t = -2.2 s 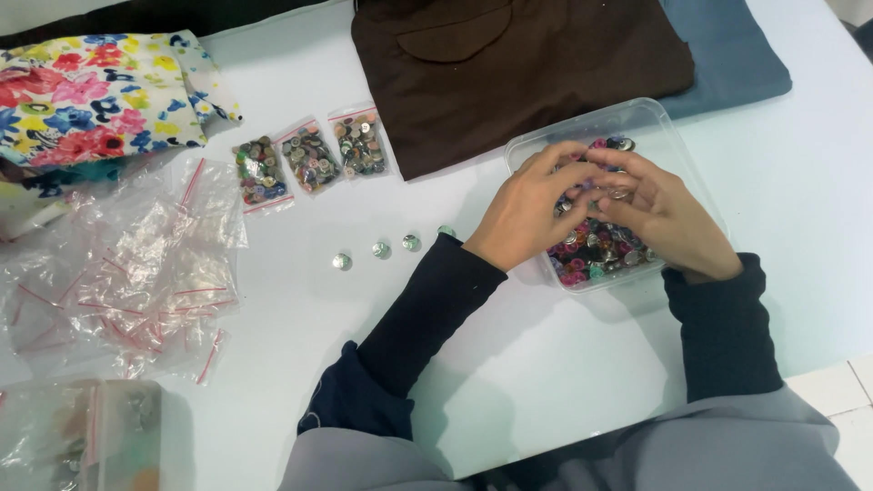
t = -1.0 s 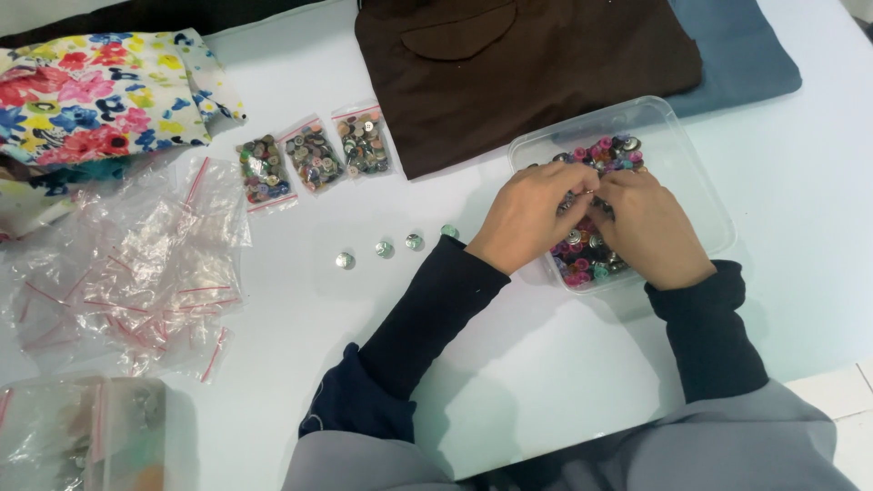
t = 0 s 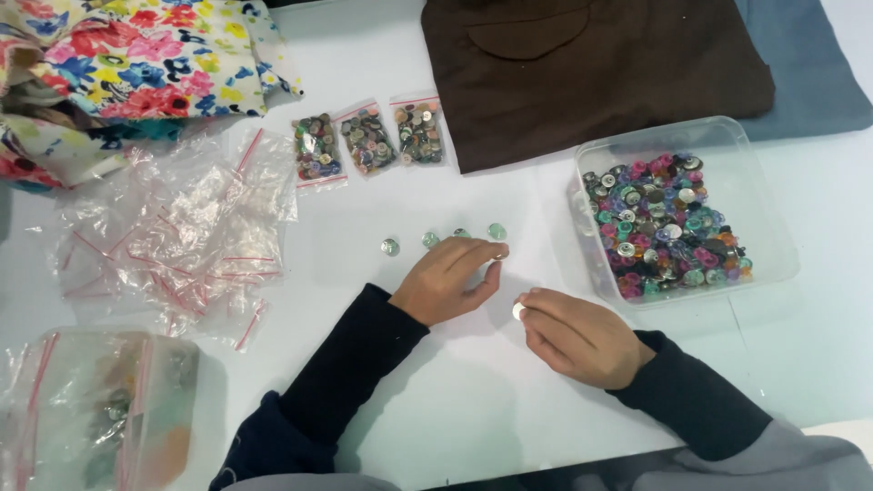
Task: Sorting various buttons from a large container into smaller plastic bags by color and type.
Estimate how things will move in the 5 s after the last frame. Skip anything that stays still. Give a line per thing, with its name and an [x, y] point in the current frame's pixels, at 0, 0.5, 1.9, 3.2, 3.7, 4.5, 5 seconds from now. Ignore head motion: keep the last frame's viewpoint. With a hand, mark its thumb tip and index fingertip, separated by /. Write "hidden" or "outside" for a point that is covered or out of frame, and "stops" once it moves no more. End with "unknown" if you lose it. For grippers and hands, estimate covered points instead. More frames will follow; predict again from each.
pale green shiny button: [496, 258] [458, 250] [457, 251] [457, 251] hidden hidden hidden
pale green shiny button: [520, 311] [488, 255] hidden hidden hidden hidden hidden
left hand: [500, 264]/[508, 249] [452, 263]/[459, 252] [568, 257]/[567, 240] [622, 199]/[614, 208] [634, 212]/[642, 199] [641, 204]/[655, 201] [648, 190]/[663, 176]
right hand: [518, 320]/[518, 316] [492, 271]/[490, 265] [610, 255]/[606, 261] [658, 216]/[648, 196] [660, 214]/[662, 194] [675, 191]/[665, 180] [667, 199]/[668, 177]

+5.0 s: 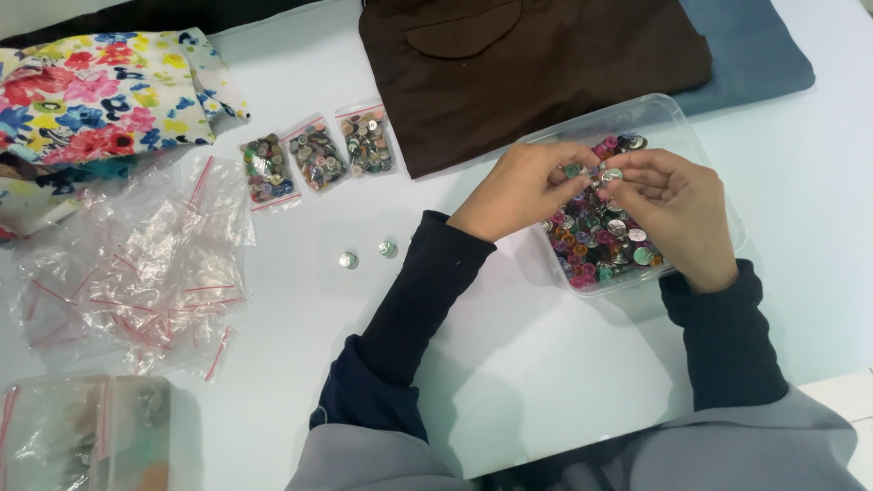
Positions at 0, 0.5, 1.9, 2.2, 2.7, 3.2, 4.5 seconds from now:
pale green shiny button: [591, 175] hidden hidden hidden [346, 280] stops
pale green shiny button: [611, 176] [619, 175] [387, 273] stops
left hand: [587, 181]/[601, 165] [574, 177]/[572, 161] [341, 303]/[334, 295] [332, 299]/[332, 288] [331, 297]/[331, 285] [336, 298]/[333, 288] [555, 220]/[552, 229]
right hand: [608, 187]/[607, 166] [612, 171]/[623, 165] [376, 289]/[378, 281] [383, 283]/[380, 275] [380, 285]/[381, 274] [388, 291]/[388, 276] [600, 229]/[583, 218]

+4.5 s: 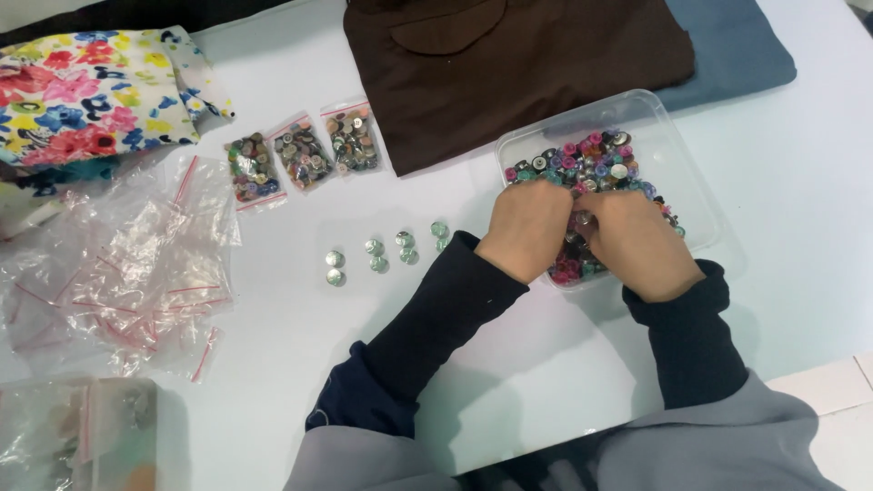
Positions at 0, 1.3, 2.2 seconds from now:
left hand: [548, 214]/[545, 223] [560, 174]/[576, 175] [282, 292]/[279, 282]
right hand: [592, 223]/[575, 213] [582, 179]/[570, 168] [376, 365]/[367, 357]

